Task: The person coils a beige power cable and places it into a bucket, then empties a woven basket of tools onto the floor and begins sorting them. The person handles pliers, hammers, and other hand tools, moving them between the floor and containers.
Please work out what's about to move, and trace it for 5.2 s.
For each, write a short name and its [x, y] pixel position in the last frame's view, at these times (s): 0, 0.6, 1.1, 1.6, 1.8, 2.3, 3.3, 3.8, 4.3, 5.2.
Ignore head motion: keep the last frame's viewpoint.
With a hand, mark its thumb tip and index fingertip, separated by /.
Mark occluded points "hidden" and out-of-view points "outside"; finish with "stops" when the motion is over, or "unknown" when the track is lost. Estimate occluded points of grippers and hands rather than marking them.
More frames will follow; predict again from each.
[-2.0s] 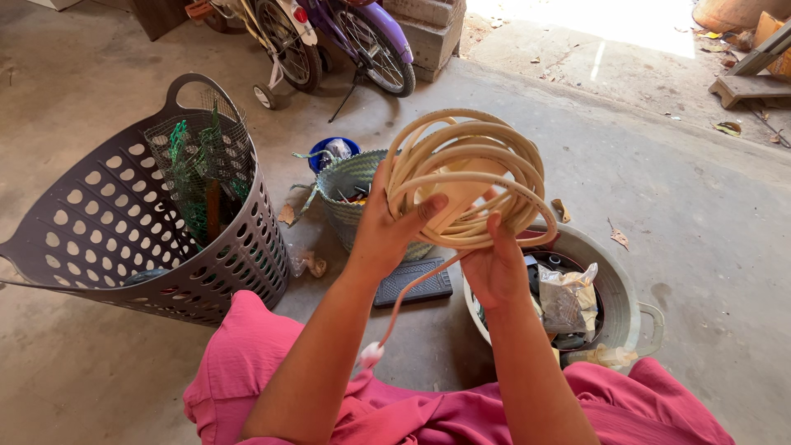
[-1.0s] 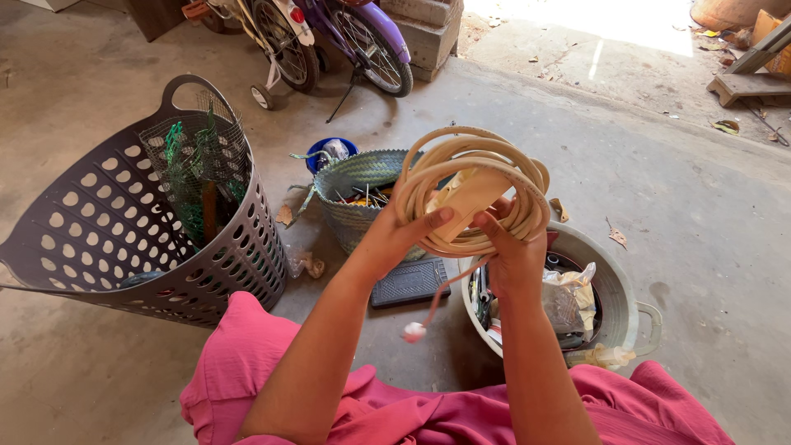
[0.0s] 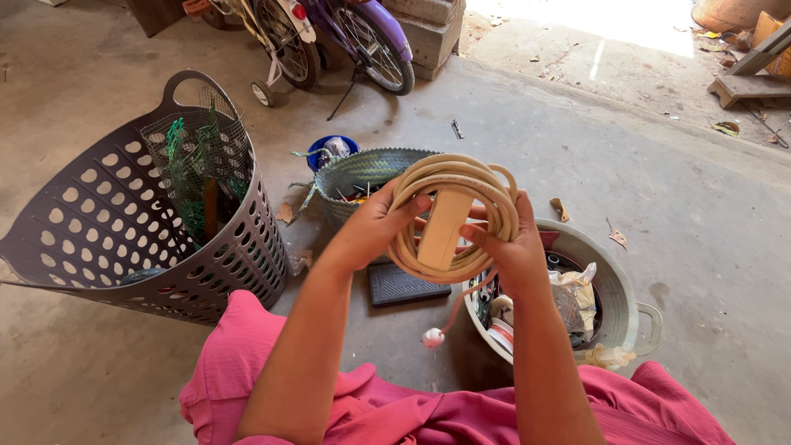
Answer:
coiled beige extension cable with power strip: [452, 219] [457, 220] [406, 169] [369, 142] [391, 152] [455, 179] [447, 225] [442, 211] [398, 178] [458, 199]
left hand: [425, 199]/[432, 179] [446, 212]/[443, 178] [375, 162]/[359, 139] [324, 152]/[301, 135] [358, 171]/[330, 151] [427, 209]/[393, 181] [419, 234]/[401, 166] [416, 204]/[408, 158] [362, 168]/[352, 144] [416, 187]/[415, 174]
right hand: [466, 227]/[487, 194] [493, 216]/[488, 195] [466, 226]/[455, 205] [488, 204]/[463, 201] [478, 208]/[450, 190] [484, 232]/[485, 193] [475, 239]/[487, 198] [505, 217]/[491, 196] [526, 215]/[512, 213] [531, 207]/[483, 192]

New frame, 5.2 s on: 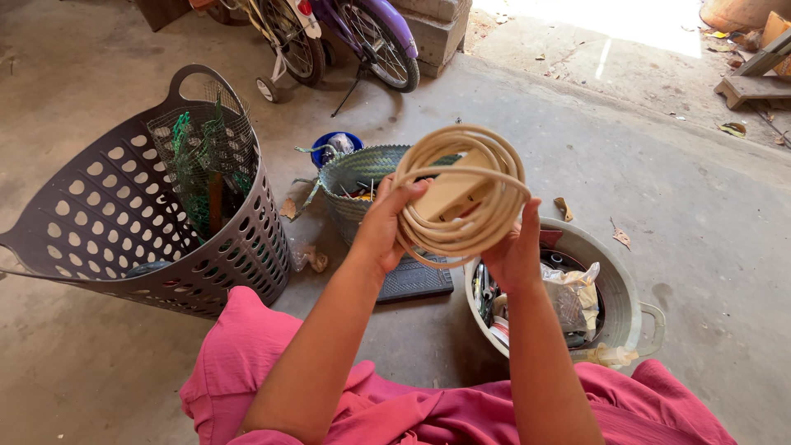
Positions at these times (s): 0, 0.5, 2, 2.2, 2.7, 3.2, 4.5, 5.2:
coiled beige extension cable with power strip: [461, 194] [468, 197] [471, 269] [462, 220] [474, 237] [479, 237] [466, 221] [475, 225]
left hand: [419, 182]/[418, 168] [428, 192]/[441, 176] [457, 267]/[466, 221] [428, 207]/[420, 172] [434, 208]/[439, 183] [434, 208]/[446, 193] [451, 211]/[433, 183] [473, 218]/[453, 193]
right hand: [534, 203]/[486, 187] [518, 218]/[493, 187] [579, 187]/[575, 169] [589, 187]/[579, 181] [494, 213]/[488, 193] [509, 199]/[488, 188] [487, 222]/[505, 215] [473, 214]/[491, 197]

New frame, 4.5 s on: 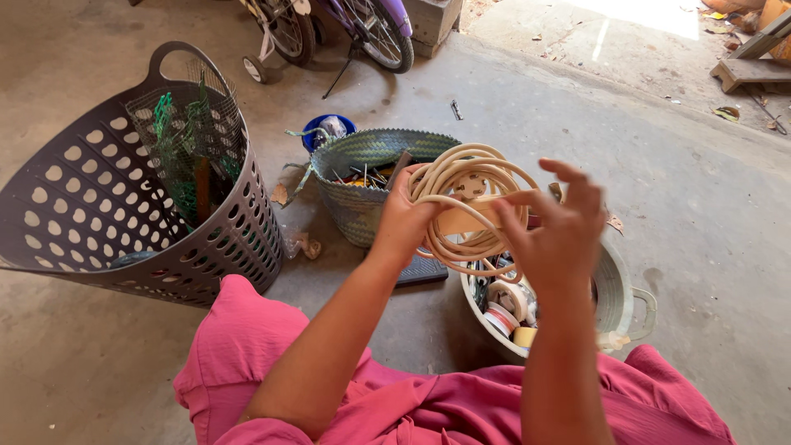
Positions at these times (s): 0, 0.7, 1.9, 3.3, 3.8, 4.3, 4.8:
coiled beige extension cable with power strip: [472, 208] [481, 212] [451, 181] [525, 267] [511, 249] [513, 245] [512, 241]
left hand: [456, 197]/[438, 168] [480, 204]/[459, 179] [420, 158]/[413, 156] [519, 251]/[507, 248] [503, 245]/[475, 231] [502, 262]/[506, 235] [345, 235]/[339, 225]
right hand: [494, 209]/[513, 202] [479, 200]/[498, 184] [477, 231]/[485, 184] [548, 254]/[561, 252] [540, 238]/[555, 221] [508, 242]/[525, 220] [441, 217]/[439, 205]

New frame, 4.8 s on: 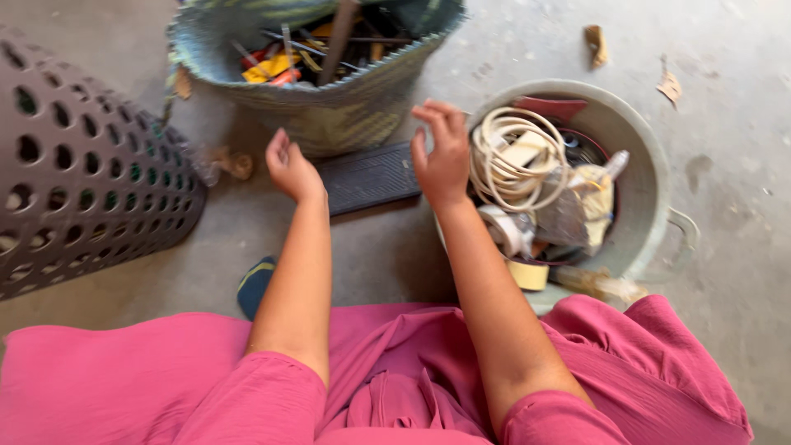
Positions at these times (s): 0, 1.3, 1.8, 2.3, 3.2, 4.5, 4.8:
flat black plastic case: [371, 178] [348, 135] [589, 182] [731, 192] [608, 202] [588, 217] [578, 218]
clear plastic bag of small items: [581, 204] [581, 204] [584, 192] [586, 180] [575, 131] [671, 104] [671, 104]
left hand: [294, 146]/[283, 131] [287, 128]/[280, 124] [534, 186]/[510, 158] [577, 227]/[597, 212] [603, 177]/[631, 164] [562, 258]/[566, 191] [550, 268]/[563, 193]
right hand: [422, 131]/[419, 111] [403, 141]/[423, 117] [688, 171]/[696, 167] outside [645, 225]/[667, 221] [569, 194]/[605, 169] [563, 195]/[602, 169]

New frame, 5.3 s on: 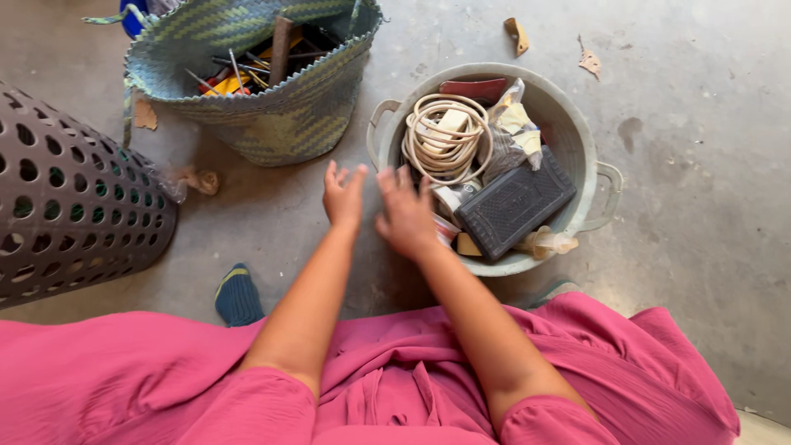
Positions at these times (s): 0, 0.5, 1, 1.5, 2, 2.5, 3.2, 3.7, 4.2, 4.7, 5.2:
grey two-handled bucket: [491, 169] [480, 156] [553, 114] [539, 138] stops
blue-green woven tool basket: [257, 77] [257, 77] [257, 77] [233, 88] [256, 115] [268, 182] [270, 230] [269, 235] [279, 245] [286, 256] [290, 252]
small round black cap: hidden hidden hidden hidden hidden [362, 86] [362, 86] [362, 86] [362, 86] [362, 86] [381, 104]
left hand: [362, 171]/[337, 158] [383, 152]/[386, 162] [404, 131]/[388, 106] [278, 144]/[282, 146] [276, 219]/[280, 218] [253, 296]/[262, 287] [214, 266]/[223, 245] [277, 186]/[270, 154] [328, 161]/[314, 128] [329, 173]/[321, 147] [334, 172]/[331, 163]
right hand: [382, 218]/[382, 176] [396, 199]/[385, 165] [497, 183]/[507, 137] [405, 195]/[405, 159] [330, 218]/[303, 177] [337, 246]/[333, 242] [326, 241]/[327, 220] [352, 169]/[357, 151] [362, 172]/[369, 152] [374, 136]/[375, 105] [375, 139]/[378, 129]

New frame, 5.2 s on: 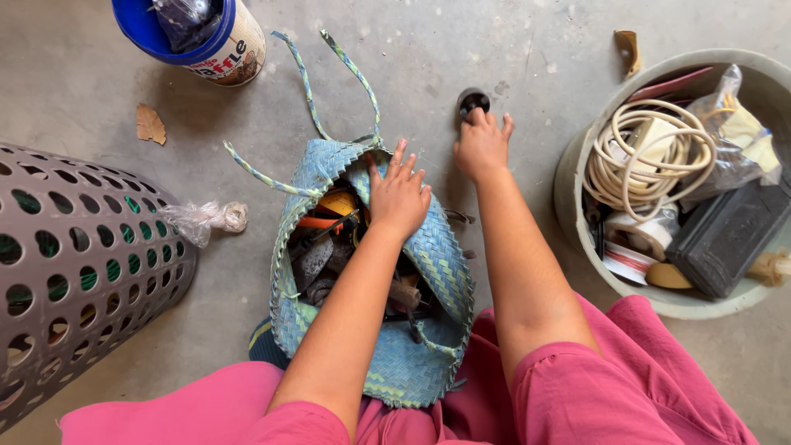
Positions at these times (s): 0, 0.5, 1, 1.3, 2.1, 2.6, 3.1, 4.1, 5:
blue-green woven tool basket: [371, 272] [363, 246] [357, 240] [357, 240] [372, 247] [370, 218] [418, 277] [351, 295] [308, 259]
small round black cap: [473, 104] [468, 164] [541, 202] [665, 174] [658, 167] [658, 167] hidden hidden hidden
left hand: [428, 189]/[420, 174] [429, 170]/[425, 167] [530, 248]/[536, 211] [620, 257]/[638, 214] [339, 262]/[317, 240] [301, 254]/[301, 257] [352, 290]/[355, 300] [295, 304]/[272, 271] [211, 283]/[184, 282]
right hand: [463, 144]/[466, 132] [462, 175]/[463, 175] [569, 216]/[551, 212] [714, 207]/[706, 184] [448, 244]/[476, 217] [456, 239]/[462, 247] [517, 245]/[530, 259] [290, 225]/[295, 225] [408, 282]/[412, 242]

